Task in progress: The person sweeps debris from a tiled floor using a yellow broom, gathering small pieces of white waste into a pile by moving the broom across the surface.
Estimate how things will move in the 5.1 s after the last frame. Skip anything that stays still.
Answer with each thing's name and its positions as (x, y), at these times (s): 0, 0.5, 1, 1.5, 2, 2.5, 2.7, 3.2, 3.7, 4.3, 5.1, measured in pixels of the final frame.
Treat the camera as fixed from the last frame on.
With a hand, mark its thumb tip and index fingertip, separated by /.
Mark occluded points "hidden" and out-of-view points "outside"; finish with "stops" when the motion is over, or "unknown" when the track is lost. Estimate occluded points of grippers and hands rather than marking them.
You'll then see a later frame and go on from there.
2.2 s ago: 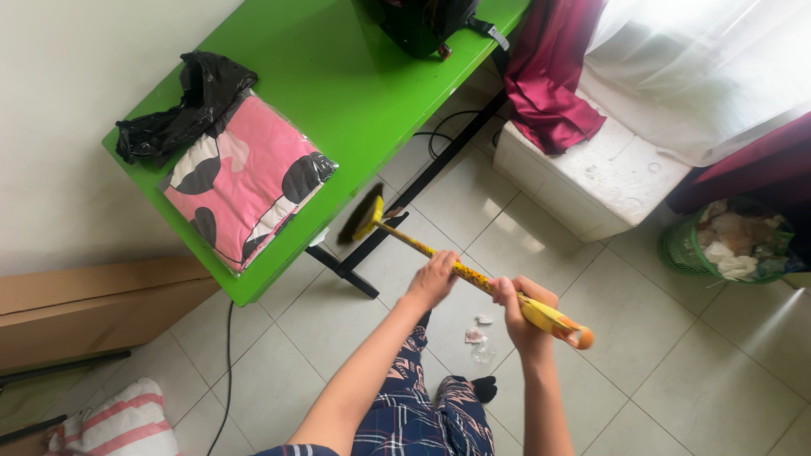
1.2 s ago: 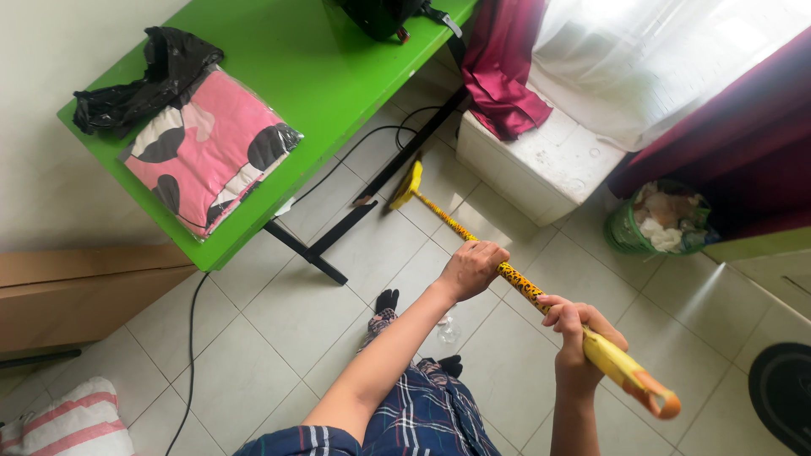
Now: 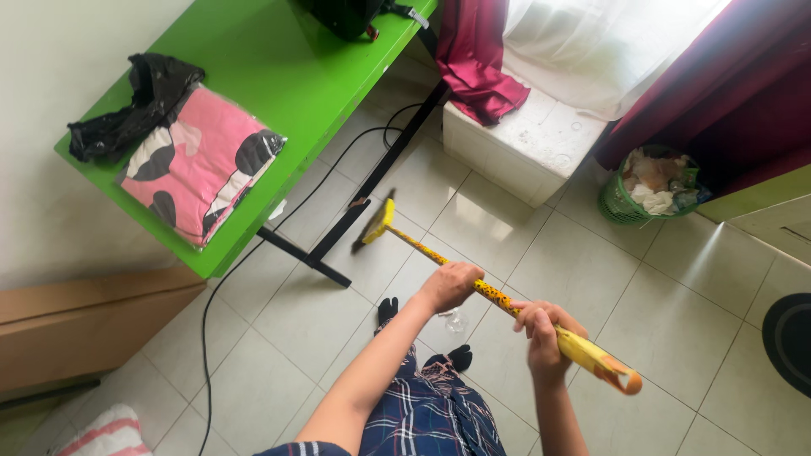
yellow broom: (487, 290) (487, 274) (452, 235) (444, 195) (482, 180) (455, 182) (473, 193) (484, 200) (476, 242) (497, 274) (549, 370)
left hand: (474, 284)/(478, 276) (478, 274)/(479, 263) (447, 244)/(446, 230) (441, 208)/(441, 199) (483, 199)/(476, 193) (462, 201)/(452, 194) (482, 214)/(472, 206) (483, 218)/(481, 210) (486, 262)/(477, 254) (500, 275)/(492, 268) (557, 353)/(529, 348)
right hand: (543, 314)/(535, 334) (533, 286)/(527, 306) (505, 262)/(501, 285) (486, 203)/(477, 219) (540, 190)/(529, 209) (476, 189)/(467, 206) (497, 195)/(485, 209) (512, 226)/(501, 242) (497, 262)/(484, 281) (546, 345)/(533, 357) outside

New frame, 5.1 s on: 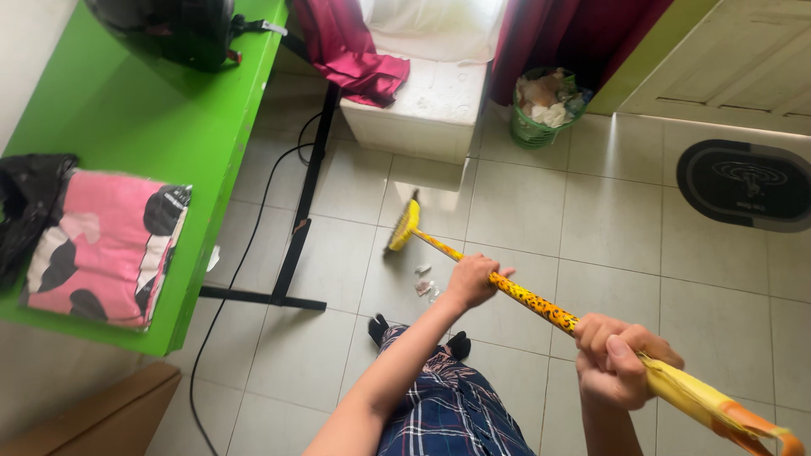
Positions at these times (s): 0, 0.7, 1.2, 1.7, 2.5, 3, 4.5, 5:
yellow broom: (504, 285) (446, 338) (419, 352) (410, 350) (571, 330) (530, 326) (471, 439) (503, 412)
left hand: (512, 272)/(490, 279) (446, 326)/(439, 322) (428, 329)/(414, 332) (408, 333)/(405, 324) (561, 304)/(541, 309) (515, 305)/(499, 313) (466, 410)/(444, 403) (489, 383)/(470, 378)
right hand: (620, 347)/(622, 366) (517, 382)/(518, 400) (499, 426)/(507, 440) (462, 404)/(471, 422) (699, 399)/(712, 416) (658, 331)/(673, 343) outside (609, 430)/(632, 436)

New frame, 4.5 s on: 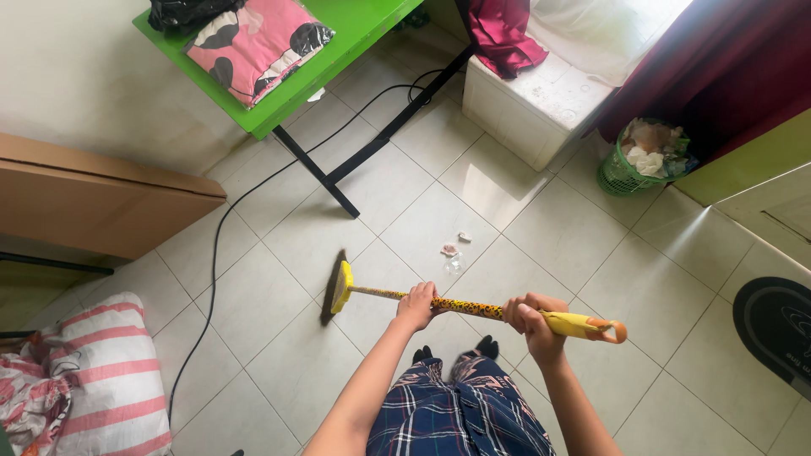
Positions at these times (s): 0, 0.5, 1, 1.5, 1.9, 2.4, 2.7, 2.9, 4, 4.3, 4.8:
yellow broom: (446, 304) (484, 300) (596, 275) (704, 253) (654, 245) (722, 248) (682, 218) (631, 205) (628, 187) (685, 197) (669, 205)
small clear plastic cup: (452, 265) (452, 265) (452, 265) (614, 238) (495, 253) stops
left hand: (446, 311)/(432, 296) (476, 304)/(464, 292) (571, 282)/(559, 271) (663, 262)/(649, 253) (619, 257)/(609, 244) (685, 261)/(676, 248) (646, 229)/(643, 217) (596, 217)/(597, 207) (600, 211)/(600, 198) (653, 228)/(647, 217) (632, 228)/(631, 217)
right hand: (523, 307)/(537, 325) (574, 300)/(589, 319) (732, 275)/(749, 295) outside (791, 255)/(794, 274) outside outside (730, 208)/(720, 225) (712, 190)/(702, 200) (800, 197)/(794, 214) (774, 205)/(764, 222)

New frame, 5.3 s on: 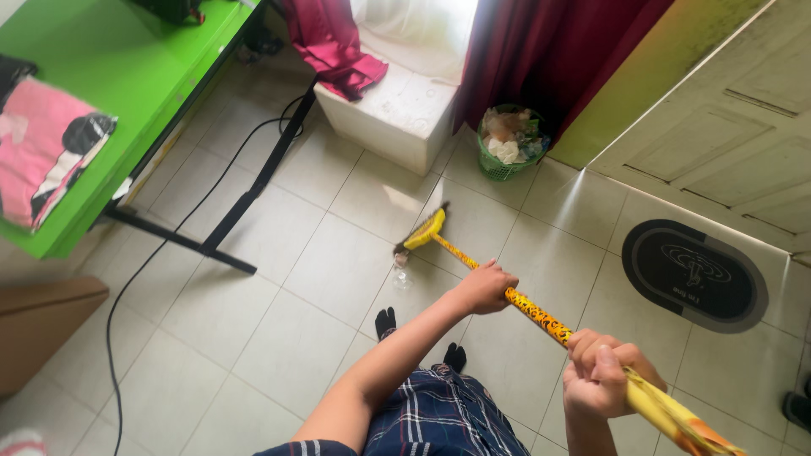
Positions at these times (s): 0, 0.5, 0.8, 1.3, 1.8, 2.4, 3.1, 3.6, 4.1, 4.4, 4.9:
yellow broom: (518, 300) (498, 316) (547, 344) (489, 351) (411, 394) (413, 437) (410, 421) (452, 354) (500, 316) (552, 321) (547, 326)
small clear plastic cup: (399, 276) (399, 276) (399, 276) (399, 276) (399, 276) (399, 276) (399, 276) (399, 276) (399, 276) (440, 308) (446, 324)
left hand: (519, 300)/(506, 295) (487, 310)/(482, 302) (538, 335)/(530, 328) (496, 331)/(475, 333) (417, 374)/(412, 368) (424, 404)/(414, 399) (420, 393)/(412, 391) (455, 338)/(445, 330) (493, 308)/(488, 301) (541, 318)/(534, 312) (544, 326)/(530, 308)
right hand: (607, 355)/(608, 377) (582, 350)/(591, 375) (656, 397)/(658, 420) (629, 402)/(637, 417) (468, 433)/(486, 454) outside outside (540, 407)/(547, 427) (579, 347)/(582, 370) (670, 350)/(679, 378) (630, 323)/(638, 349)

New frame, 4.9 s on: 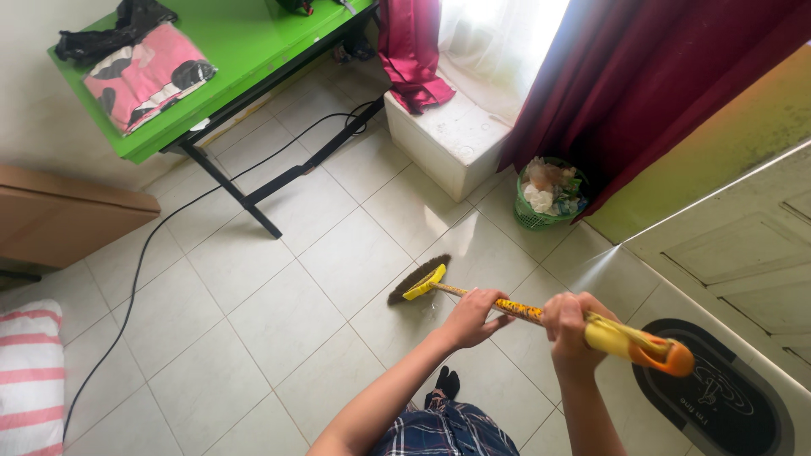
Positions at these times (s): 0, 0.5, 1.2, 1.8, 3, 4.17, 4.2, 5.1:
yellow broom: (509, 307) (473, 326) (368, 454) (355, 431) (484, 355) (428, 312) (426, 309) (433, 242)
left hand: (512, 319)/(505, 302) (471, 335)/(473, 312) outside outside (441, 416)/(439, 411) (387, 359)/(386, 361) (379, 358)/(380, 359) (402, 245)/(400, 267)
right hand: (569, 299)/(570, 325) (494, 318)/(495, 342) (363, 454)/(370, 443) (368, 403)/(366, 393) (476, 338)/(485, 339) (426, 307)/(431, 307) (424, 304)/(429, 305) (426, 253)/(441, 254)

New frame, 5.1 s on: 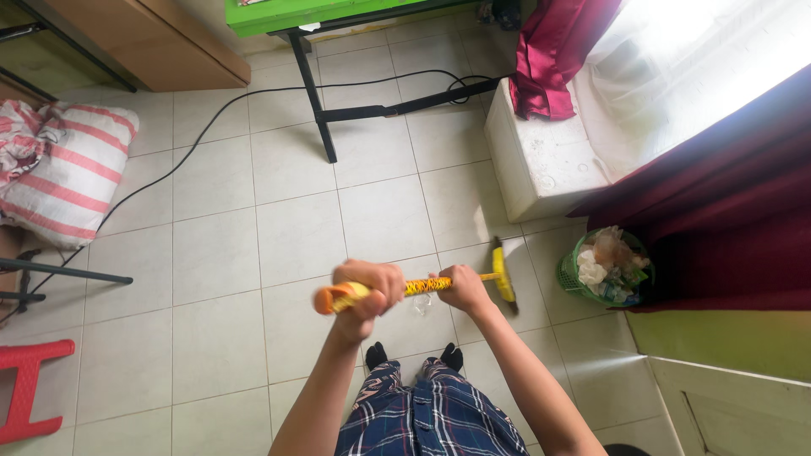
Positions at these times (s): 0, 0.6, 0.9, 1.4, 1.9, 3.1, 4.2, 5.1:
yellow broom: (435, 284) (445, 287) (446, 296) (433, 305) (304, 354) (302, 350) (222, 362) (185, 381)
left hand: (378, 298)/(371, 310) (412, 308)/(392, 316) (364, 330)/(368, 339) (387, 336)/(370, 348) (158, 435)/(169, 435) (173, 444)/(174, 441) (63, 446)/(65, 437) outside
right hand: (432, 277)/(445, 287) (447, 290)/(446, 289) (442, 289)/(446, 293) (442, 302)/(440, 299) (326, 333)/(333, 336) (326, 321)/(342, 330) (266, 336)/(276, 341) (244, 351)/(252, 353)

